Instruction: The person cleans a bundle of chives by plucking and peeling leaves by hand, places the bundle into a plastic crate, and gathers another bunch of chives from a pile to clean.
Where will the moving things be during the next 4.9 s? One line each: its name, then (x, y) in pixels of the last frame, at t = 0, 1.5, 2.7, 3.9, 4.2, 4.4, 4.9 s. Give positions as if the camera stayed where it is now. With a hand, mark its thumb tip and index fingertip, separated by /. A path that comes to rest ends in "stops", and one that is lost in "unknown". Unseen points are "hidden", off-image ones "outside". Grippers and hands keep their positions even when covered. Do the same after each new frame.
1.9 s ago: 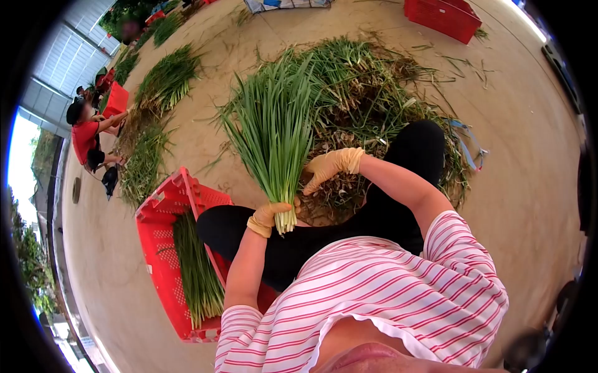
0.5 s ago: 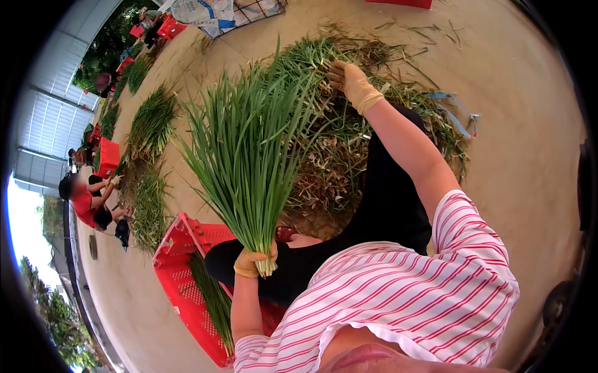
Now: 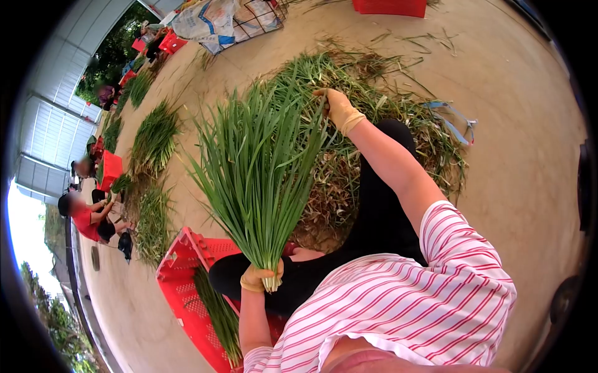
bundle of green chives: (261, 186) (274, 191) stops
left hand: (272, 275)/(280, 257) (284, 270)/(291, 254) stops
right hand: (320, 90)/(313, 94) (305, 93)/(302, 95) (294, 112)/(289, 120) (293, 123)/(287, 131) (309, 88)/(332, 75) (280, 118)/(284, 117) (312, 85)/(312, 92)

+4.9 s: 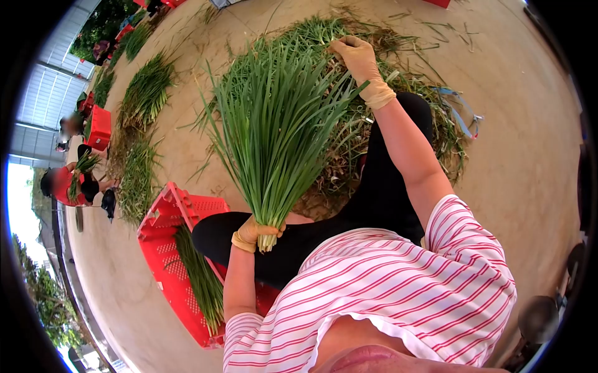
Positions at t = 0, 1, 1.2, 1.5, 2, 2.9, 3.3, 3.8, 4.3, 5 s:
bundle of green chives: (272, 147) (278, 146) (279, 145) (279, 146) (277, 147) (281, 148) (282, 149) stops
right hand: (334, 41)/(332, 48) (337, 42)/(326, 47) (335, 39)/(331, 43) (304, 63)/(302, 62) (304, 73)/(299, 78) (307, 55)/(300, 59) (332, 37)/(325, 41) (294, 81)/(293, 75) (311, 51)/(303, 49) (295, 76)/(292, 85)

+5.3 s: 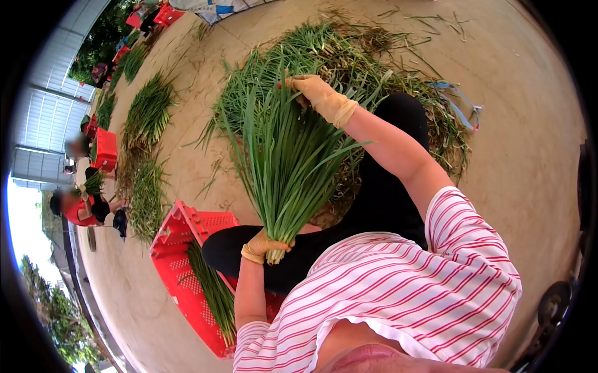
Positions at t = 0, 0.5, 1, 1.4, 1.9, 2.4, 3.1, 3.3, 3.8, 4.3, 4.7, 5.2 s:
bundle of green chives: (283, 166) (285, 167) (287, 167) (288, 166) (290, 166) (291, 165) (287, 166) (289, 167) (283, 171) (280, 168) (216, 127) (289, 161)
left hand: (286, 248)/(294, 229) (288, 250)/(294, 231) (288, 249)/(294, 231) (288, 248)/(294, 230) (288, 248)/(294, 230) (289, 248)/(295, 231) (289, 245)/(294, 229) (289, 244)/(294, 228) (287, 241)/(292, 224) (287, 242)/(292, 225) (246, 188)/(252, 173) (309, 196)/(293, 184)
right hand: (287, 80)/(281, 89) (304, 52)/(299, 69) (291, 80)/(297, 86) (300, 68)/(292, 74) (306, 61)/(301, 65) (297, 55)/(287, 60) (341, 28)/(339, 25) (275, 79)/(274, 81) (280, 117)/(280, 114) (271, 132)/(270, 127) (304, 68)/(307, 84) (286, 188)/(286, 183)

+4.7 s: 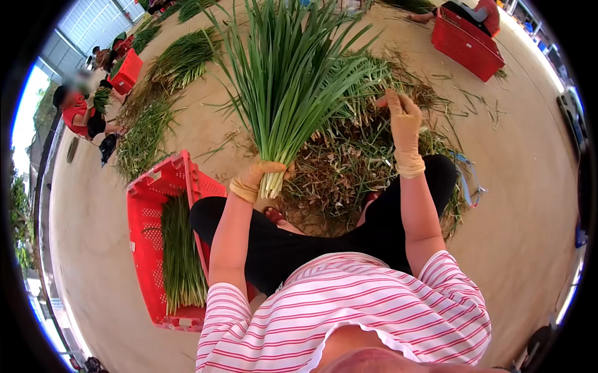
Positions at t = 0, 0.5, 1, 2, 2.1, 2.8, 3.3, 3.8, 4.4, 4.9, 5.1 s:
bundle of green chives: (283, 98) (314, 163) (307, 137) (307, 146) (306, 147) (291, 154) (272, 147) (270, 150) (273, 154) (296, 147) (301, 147)
left hand: (283, 165)/(292, 156) (318, 202)/(306, 185) (331, 194)/(300, 169) (318, 186)/(306, 178) (315, 185)/(304, 180) (309, 174)/(302, 163) (299, 166)/(292, 157) (288, 161)/(289, 159) (290, 163)/(284, 159) (306, 173)/(298, 164) (311, 174)/(302, 163)
right hand: (388, 92)/(381, 105) (302, 185)/(301, 181) (309, 176)/(305, 170) (313, 176)/(308, 180) (312, 178)/(308, 181) (303, 193)/(300, 181) (306, 202)/(309, 169) (307, 208)/(306, 177) (302, 200)/(305, 168) (317, 131)/(314, 131) (322, 133)/(320, 138)

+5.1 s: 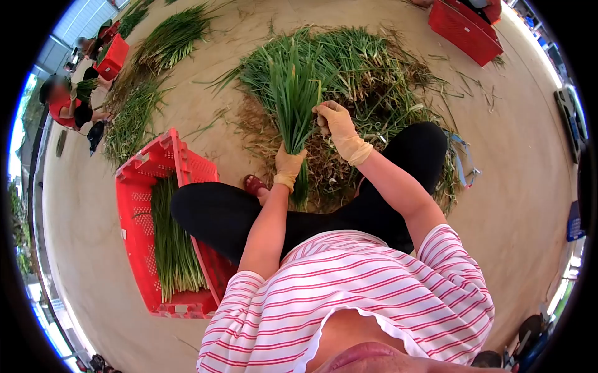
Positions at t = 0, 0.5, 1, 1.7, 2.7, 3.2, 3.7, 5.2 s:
bundle of green chives: (294, 121) (306, 126) (309, 127) (320, 127) (327, 130) (330, 131) (331, 133) (276, 125)
left hand: (305, 148)/(295, 138) (312, 156)/(302, 144) (311, 156)/(304, 144) (316, 159)/(307, 147) (318, 161)/(308, 144) (321, 162)/(312, 143) (321, 161)/(312, 146) (282, 135)/(297, 121)
right hand: (318, 105)/(316, 110) (323, 92)/(319, 90) (350, 78)/(345, 81) (394, 64)/(392, 66) (393, 66)/(383, 64) (368, 72)/(361, 78) (344, 93)/(343, 92) (302, 157)/(293, 152)

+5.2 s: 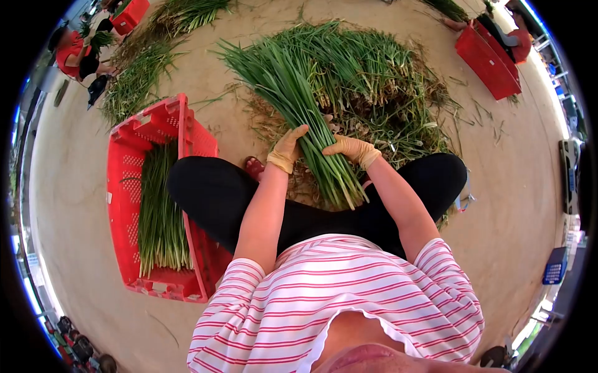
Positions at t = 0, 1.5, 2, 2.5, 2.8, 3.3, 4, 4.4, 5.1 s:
bundle of green chives: (301, 112) (317, 116) (320, 114) (310, 117) (283, 124) (277, 120) (292, 116) (269, 126) (261, 129)
left hand: (308, 124)/(322, 112) (329, 144)/(329, 134) (329, 145)/(325, 137) (323, 138)/(317, 126) (294, 121)/(297, 117) (285, 115)/(285, 112) (307, 122)/(307, 110) (261, 110)/(262, 107) (244, 113)/(248, 113)
right hand: (322, 151)/(311, 144) (340, 95)/(338, 97) (321, 122)/(319, 119) (354, 94)/(351, 93) (308, 171)/(318, 126) (310, 178)/(311, 141) (304, 162)/(303, 139) (329, 136)/(330, 134) (343, 141)/(343, 133)

